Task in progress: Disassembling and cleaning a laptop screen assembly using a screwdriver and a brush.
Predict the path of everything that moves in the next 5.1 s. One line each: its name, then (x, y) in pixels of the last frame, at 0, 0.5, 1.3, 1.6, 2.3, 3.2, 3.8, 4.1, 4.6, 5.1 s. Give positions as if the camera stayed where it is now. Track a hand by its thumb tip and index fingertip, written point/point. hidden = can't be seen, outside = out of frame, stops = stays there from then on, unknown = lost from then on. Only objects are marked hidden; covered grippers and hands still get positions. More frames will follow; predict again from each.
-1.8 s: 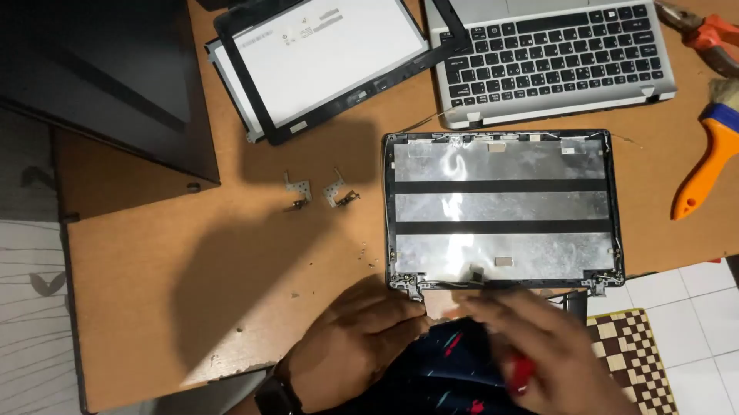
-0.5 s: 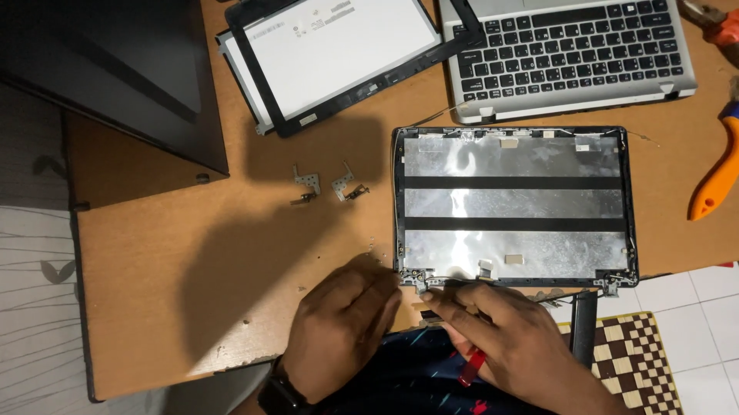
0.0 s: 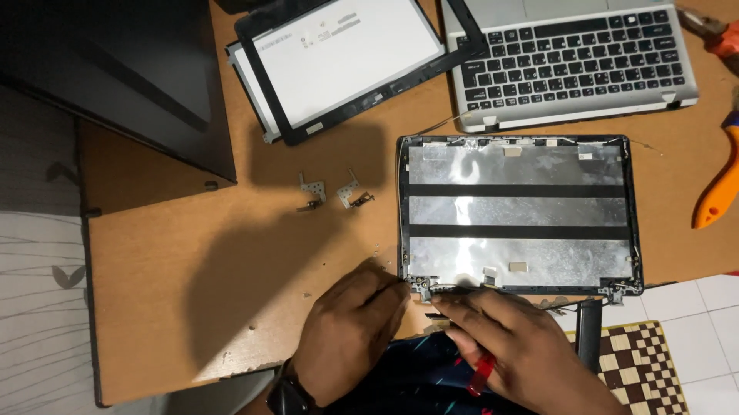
foil-lined laptop lid: (518, 214) (517, 215) (542, 232) (557, 230) (573, 209) (600, 133) (535, 124) (522, 139) (515, 144) (512, 140)
orange-handled paintbrush: (723, 182) (723, 182) (723, 182) (723, 182) (723, 182) (723, 182) outside outside outside (691, 210)
small red screwdriver: (482, 372) (696, 326) outside outside outside outside (736, 201) outside outside outside
left hand: (407, 293)/(404, 291) (400, 308)/(400, 283) (402, 318)/(404, 275) (402, 313)/(416, 279) (445, 305)/(437, 244) (431, 248)/(449, 209) (413, 242)/(421, 197) (420, 242)/(437, 210) (420, 243)/(423, 210) (423, 247)/(425, 209)
right hand: (453, 333)/(436, 301) (675, 294)/(670, 268) (669, 315)/(648, 306) (701, 323)/(709, 328) (680, 310)/(694, 320) (738, 233)/(730, 195) outside outside outside (730, 317)/(706, 269)

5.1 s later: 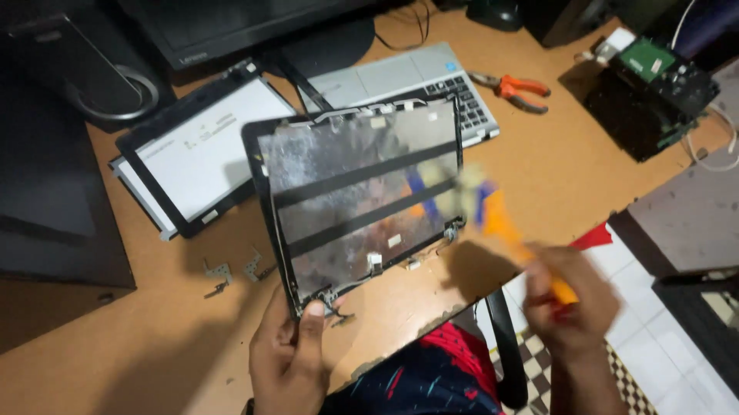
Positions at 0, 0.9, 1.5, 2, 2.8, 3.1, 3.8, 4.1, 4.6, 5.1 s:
foil-lined laptop lid: (364, 198) (366, 198) (362, 207) (430, 197) (453, 209) (471, 205) (407, 205) (409, 205) (416, 212) (420, 213)
orange-handled paintbrush: (499, 219) (452, 222) (443, 209) (613, 152) hidden hidden hidden hidden hidden hidden
small red screwdriver: (561, 311) (534, 300) (517, 293) (560, 264) (607, 231) (590, 227) (647, 284) (646, 269) (642, 285) (653, 297)
left hand: (314, 302)/(315, 269) (321, 313)/(329, 280) (322, 303)/(333, 275) (321, 318)/(336, 273) (330, 328)/(358, 306) (337, 326)/(362, 305) (305, 322)/(308, 290) (305, 315)/(309, 284) stops
right hand: (542, 289)/(525, 258) (541, 272)/(516, 251) (495, 253)/(479, 255) (619, 200)/(622, 193) (568, 220)/(573, 229) (595, 222)/(597, 192) (559, 259)/(584, 194) (565, 236)/(576, 226) (565, 247)/(582, 239) (593, 252)/(584, 220)

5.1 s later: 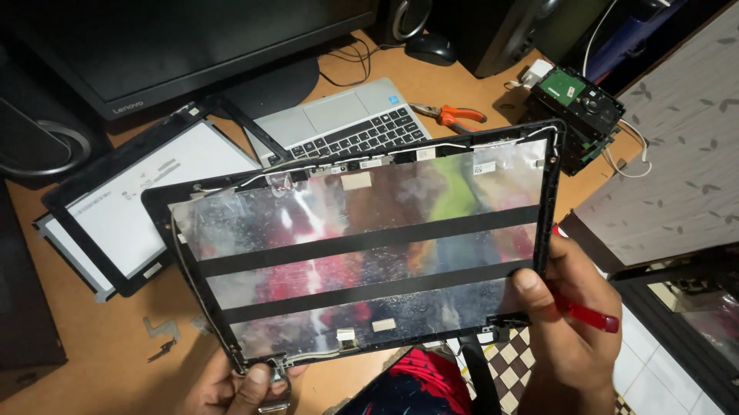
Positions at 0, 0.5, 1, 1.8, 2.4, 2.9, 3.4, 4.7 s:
foil-lined laptop lid: (369, 248) (367, 247) (357, 252) (358, 247) (349, 241) (339, 224) (334, 224) (318, 231)
small red screwdriver: (581, 312) (583, 311) (542, 249) (574, 277) (560, 241) (490, 327) (492, 331) (399, 365)
left hand: (266, 368)/(272, 331) (267, 365)/(269, 328) (263, 350)/(269, 299) (247, 349)/(261, 293) (252, 353)/(242, 296) (236, 352)/(233, 302) (236, 357)/(219, 296) (237, 373)/(227, 309)
right hand: (525, 275)/(516, 243) (529, 273)/(515, 238) (503, 241)/(472, 215) (524, 262)/(498, 232) (520, 230)/(499, 218) (430, 340)/(436, 342) (427, 340)/(424, 328) (373, 368)/(361, 319)

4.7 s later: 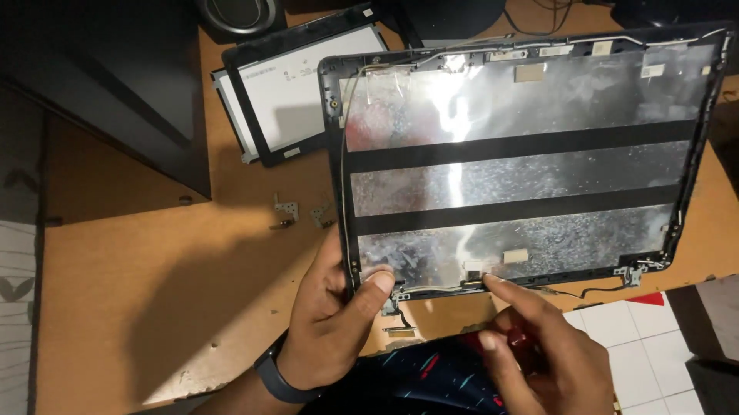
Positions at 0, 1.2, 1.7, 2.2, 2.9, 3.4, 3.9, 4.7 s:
foil-lined laptop lid: (520, 171) (530, 197) (510, 196) (504, 191) (519, 188) (528, 197) (527, 193) (540, 206)
small red screwdriver: (520, 340) hidden hidden hidden (444, 257) (433, 222) (548, 230) (457, 239)
left hand: (384, 274)/(383, 212) (393, 293)/(411, 231) (389, 290)/(407, 229) (381, 289)/(401, 224) (385, 284)/(403, 228) (389, 285)/(409, 230) (387, 281)/(402, 233) (397, 290)/(418, 246)
right hand: (488, 330)/(491, 279) (493, 303)/(422, 235) (475, 280)/(399, 241) (516, 351)/(460, 256) (462, 244)/(400, 199) (464, 197)/(390, 156) (549, 235)/(511, 139) (494, 214)/(412, 167)

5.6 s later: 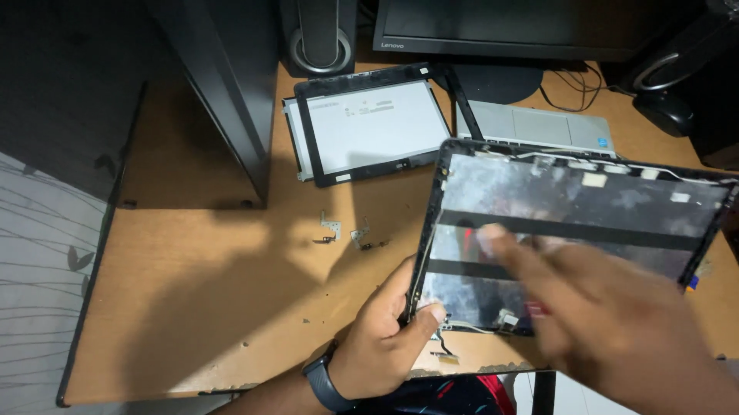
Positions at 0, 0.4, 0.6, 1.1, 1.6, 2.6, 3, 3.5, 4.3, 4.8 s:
foil-lined laptop lid: (568, 240) (533, 243) (574, 268) (613, 279) (636, 286) (542, 310) (532, 303) (526, 292) stops
small red screwdriver: (536, 309) (696, 273) hidden hidden hidden (671, 348) hidden hidden (450, 279) (407, 273)
left hand: (441, 299)/(458, 252) (418, 270)/(426, 240) (415, 276)/(429, 260) (356, 240)/(369, 260) (369, 260)/(373, 230) (424, 369)/(396, 359) (402, 305)/(361, 314) (398, 193)/(332, 230) (372, 214)/(385, 220) (366, 213)/(363, 218)
right hand: (544, 309)/(498, 233) (664, 254)/(675, 233) (701, 332)/(700, 322) unknown

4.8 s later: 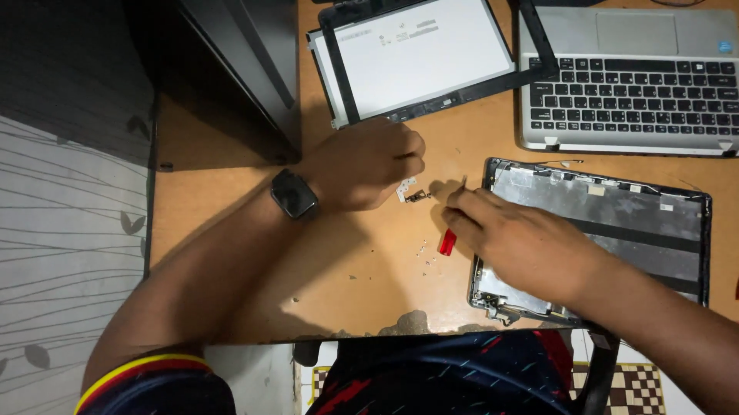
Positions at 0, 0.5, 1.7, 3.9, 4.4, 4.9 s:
orange-handled paintbrush: outside outside outside hidden (634, 206) (604, 214)
small red screwdriver: (451, 231) (463, 219) stops
small metal hinge: (411, 191) (411, 191) (498, 227) (528, 208) (492, 194) hidden
left hand: (402, 164)/(398, 170) (377, 161)/(478, 124) (498, 227)/(494, 244) (493, 217)/(506, 210) (460, 185)/(464, 191) (460, 178)/(469, 184)
right hand: (504, 238)/(443, 215) (609, 296)/(578, 247) (507, 251)/(510, 234) outside outside/(671, 265) (677, 268)/(656, 252)

